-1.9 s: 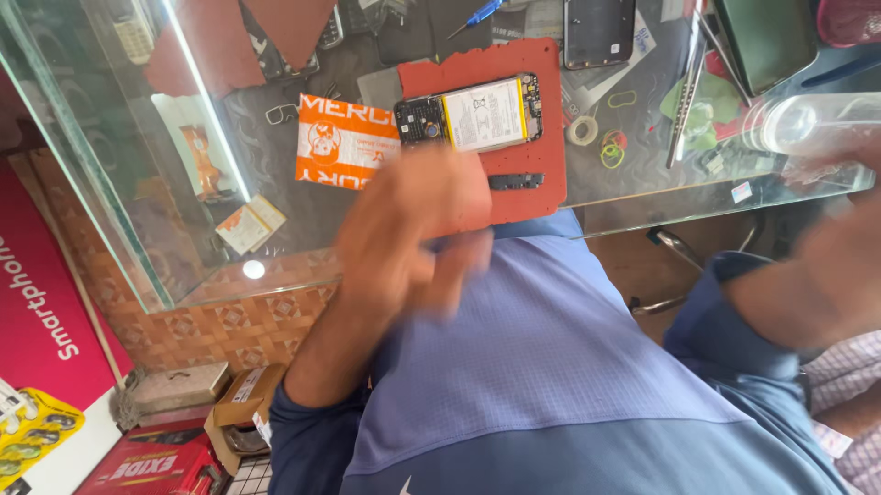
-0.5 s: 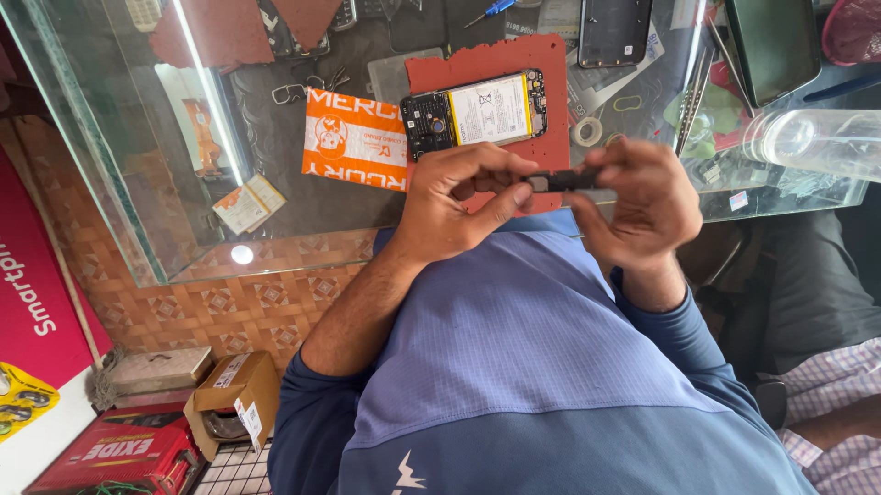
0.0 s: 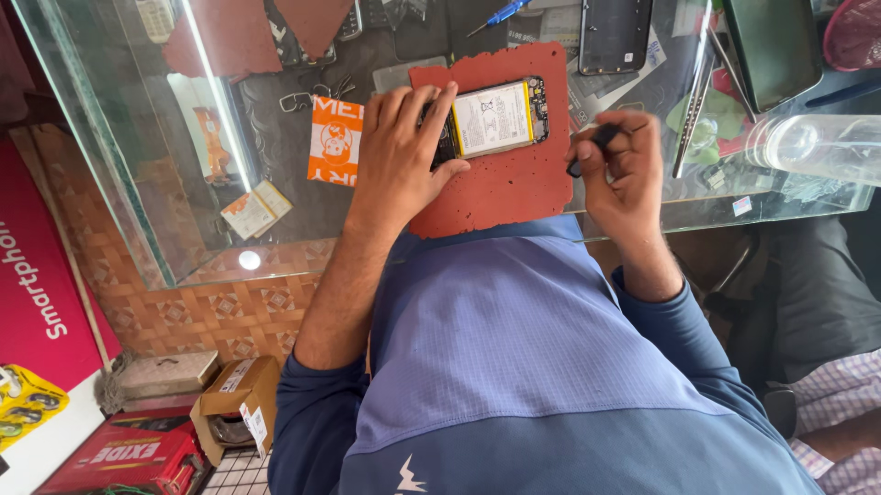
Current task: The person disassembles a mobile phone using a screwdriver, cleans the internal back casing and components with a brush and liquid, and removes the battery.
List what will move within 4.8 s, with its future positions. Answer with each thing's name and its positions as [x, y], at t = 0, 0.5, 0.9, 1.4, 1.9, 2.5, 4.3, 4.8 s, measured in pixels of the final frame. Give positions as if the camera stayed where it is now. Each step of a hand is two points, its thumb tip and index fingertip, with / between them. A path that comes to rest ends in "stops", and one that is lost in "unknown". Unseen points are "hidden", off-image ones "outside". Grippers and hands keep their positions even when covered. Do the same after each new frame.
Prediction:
small black phone speaker cover: [592, 147] [577, 113] [569, 109] [560, 111] [538, 93] [524, 86] [542, 98] [543, 102]
orange and white Mercury packet: [339, 142] [339, 142] [327, 128] [342, 156] [327, 152] stops
left hand: [467, 170]/[450, 82] [474, 176]/[451, 96] [416, 132]/[404, 90] [335, 130]/[335, 125] [480, 146]/[462, 100] [522, 148]/[507, 85] [528, 147]/[539, 90] [525, 152]/[538, 95]
right hand: [586, 139]/[606, 113] [585, 124]/[585, 100] [569, 124]/[578, 101] [558, 128]/[570, 102] [546, 121]/[550, 102] [531, 115]/[531, 95] [682, 109]/[706, 61] unknown

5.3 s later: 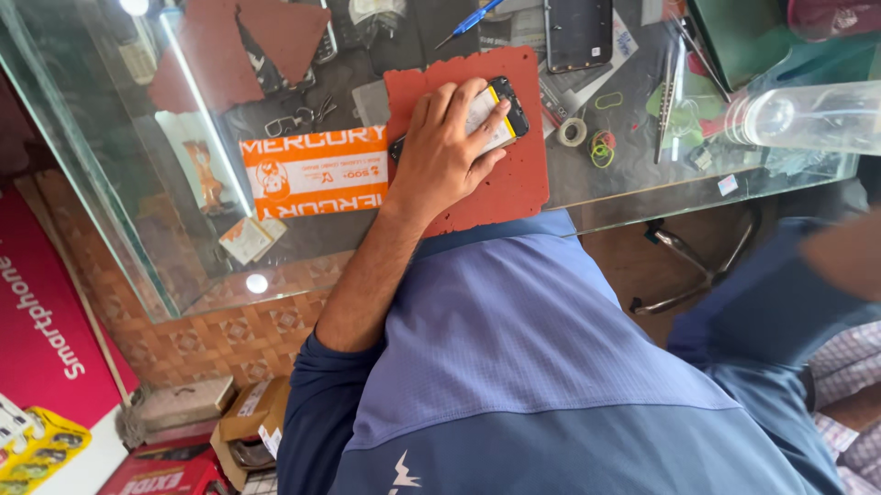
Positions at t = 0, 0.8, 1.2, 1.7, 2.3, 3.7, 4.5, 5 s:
opened smartphone with exposed battery: [463, 133] [455, 134] [454, 138] [491, 157] [475, 198] [502, 224] [503, 221] [506, 217]
small black phone speaker cover: [511, 106] [506, 111] [505, 114] [526, 167] [511, 188] hidden hidden hidden
green toothbrush: hidden [584, 112] [582, 148] [583, 181] [591, 176] [606, 200] [589, 218] [597, 214]
left hand: [500, 157]/[504, 106] [497, 152]/[503, 110] [500, 158]/[505, 112] [525, 180]/[493, 124] [515, 202]/[498, 183] [528, 218]/[513, 200] [532, 242]/[520, 201] [541, 237]/[525, 198]
right hand: [832, 106]/[869, 71] [536, 97]/[523, 83] [555, 128]/[550, 121] [533, 187]/[553, 146] [540, 214]/[558, 184] [527, 221]/[558, 215] [500, 233]/[530, 230] [522, 215]/[556, 230]

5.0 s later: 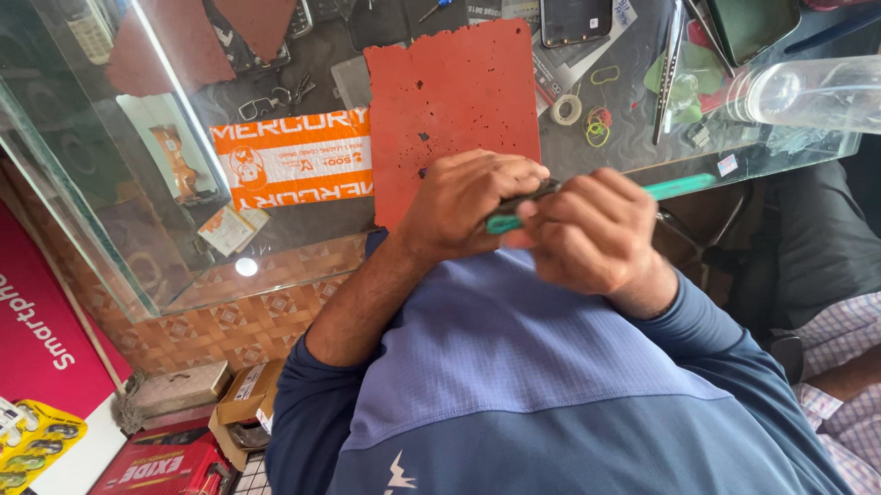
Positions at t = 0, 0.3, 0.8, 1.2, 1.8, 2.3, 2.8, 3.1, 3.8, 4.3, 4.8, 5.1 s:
opened smartphone with exposed battery: [502, 202] [500, 204] [492, 198] [485, 201] [498, 212] [496, 207] [498, 203] [495, 199] [489, 193] [465, 153] [450, 140] [453, 132]
small black phone speaker cover: hidden hidden hidden hidden hidden hidden hidden hidden hidden [503, 130] [512, 122] [517, 118]
green toothbrush: [602, 202] [592, 201] [612, 191] [638, 184] [629, 184] [619, 178] [609, 194] [593, 189] [593, 189] [737, 4] [723, 44] [723, 44]
blue precision screwdriver: [440, 4] [440, 4] [440, 4] [440, 4] [440, 4] [440, 4] [440, 4] [440, 4] [440, 4] [440, 4] [440, 4] outside
left hand: [541, 226]/[523, 186] [530, 225]/[525, 182] [519, 194]/[519, 178] [528, 202]/[504, 185] [532, 206]/[512, 193] [528, 202]/[515, 188] [538, 212]/[528, 183] [533, 222]/[522, 180] [526, 201]/[517, 176] [516, 148]/[506, 100] [522, 145]/[533, 90] [516, 113]/[503, 85]
right hand: [521, 204]/[557, 220] [516, 212]/[548, 218] [521, 194]/[562, 210] [553, 200]/[592, 194] [532, 219]/[570, 204] [527, 212]/[568, 201] [516, 204]/[559, 211] [505, 200]/[549, 214] [500, 199]/[549, 220] [744, 25]/outside [633, 53]/[649, 24] outside

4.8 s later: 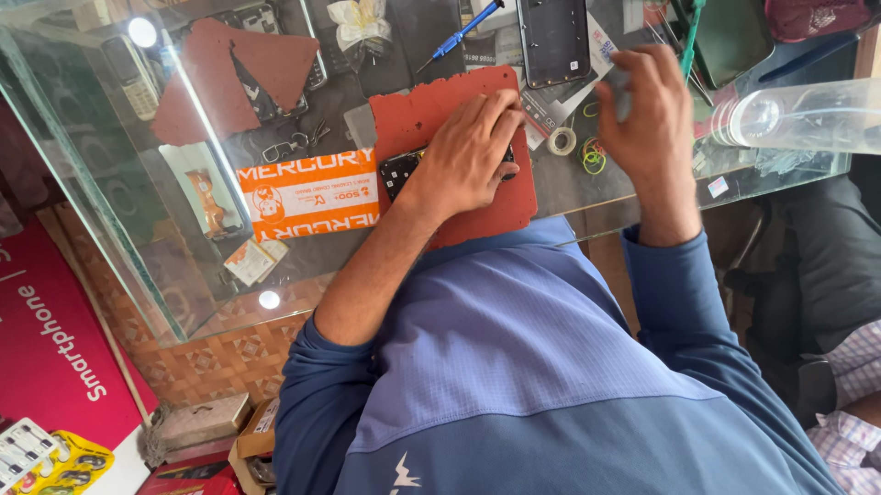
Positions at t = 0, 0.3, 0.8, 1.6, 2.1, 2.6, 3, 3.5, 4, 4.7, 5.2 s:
blue precision screwdriver: [458, 37] [455, 37] [623, 84] [534, 198] [557, 164] [543, 184] [532, 181] [526, 118] stops
left hand: [512, 169]/[518, 120] [503, 141]/[489, 116] [529, 59]/[531, 50] [565, 49]/[559, 36] [468, 169]/[440, 146] [507, 185]/[487, 177] [506, 169]/[477, 148] [496, 146]/[498, 102] [516, 164]/[481, 107] [519, 166]/[473, 107] [517, 165]/[474, 110]
right hand: [607, 85]/[617, 60] [510, 25]/[482, 5] [616, 75]/[633, 71] [519, 205]/[532, 192] [539, 172]/[603, 157] [529, 189]/[594, 190] [525, 179]/[562, 186] [528, 125]/[555, 105] [511, 132]/[550, 110] [504, 123]/[545, 102] [496, 122]/[542, 104]

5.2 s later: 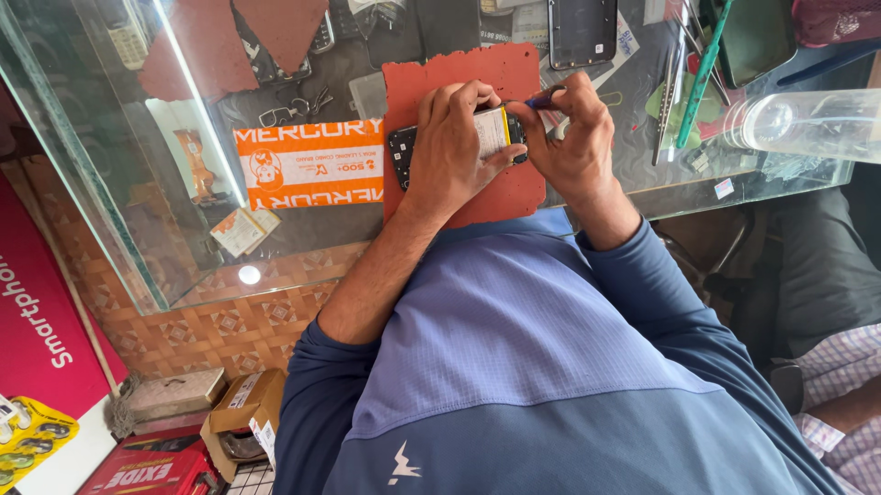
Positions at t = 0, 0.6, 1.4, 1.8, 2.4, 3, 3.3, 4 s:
blue precision screwdriver: [538, 102] [527, 102] [617, 16] [609, 56] [566, 104] [553, 122] [545, 130] [550, 134]
left hand: [525, 152]/[487, 90] [515, 154]/[489, 88] [521, 161]/[500, 96] [510, 125]/[495, 98] [507, 129]/[498, 121] [509, 134]/[502, 124] [521, 147]/[528, 131] [526, 157]/[528, 116]
right hand: [509, 105]/[561, 89] [521, 104]/[544, 97] [605, 21]/[671, 3] [586, 65]/[658, 49] [550, 117]/[615, 88] [543, 130]/[588, 112] [545, 134]/[564, 124] [534, 132]/[574, 128]

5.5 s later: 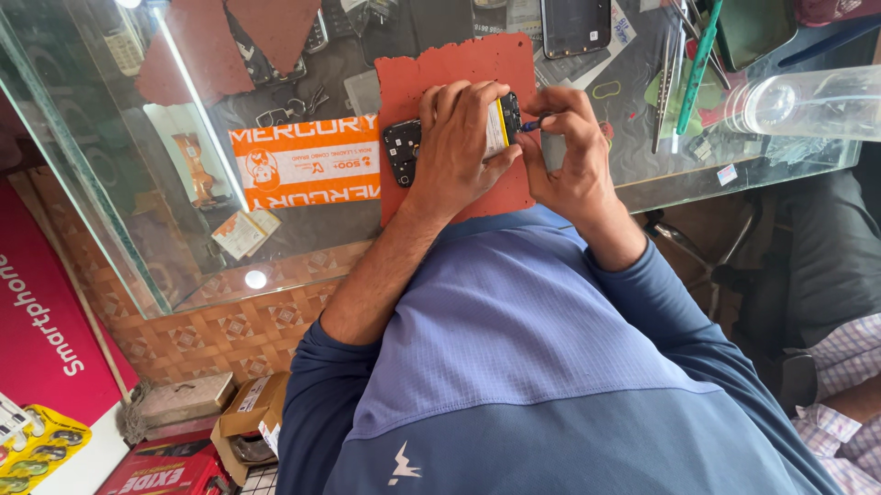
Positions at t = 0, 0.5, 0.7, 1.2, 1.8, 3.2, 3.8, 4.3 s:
blue precision screwdriver: [534, 125] [631, 54] [656, 5] [651, 3] [619, 46] [553, 113] [550, 142] [544, 148]
left hand: [521, 152]/[502, 88] [519, 152]/[500, 93] [523, 152]/[501, 91] [522, 155]/[501, 93] [513, 134]/[501, 103] [506, 132]/[500, 123] [507, 140]/[503, 102] [511, 140]/[504, 105]
right hand: [527, 139]/[555, 130] [602, 61]/[668, 44] [641, 16]/[707, 3] [635, 12]/outside [595, 53]/[675, 36] [539, 126]/[597, 107] [542, 154]/[580, 140] [537, 158]/[570, 145]

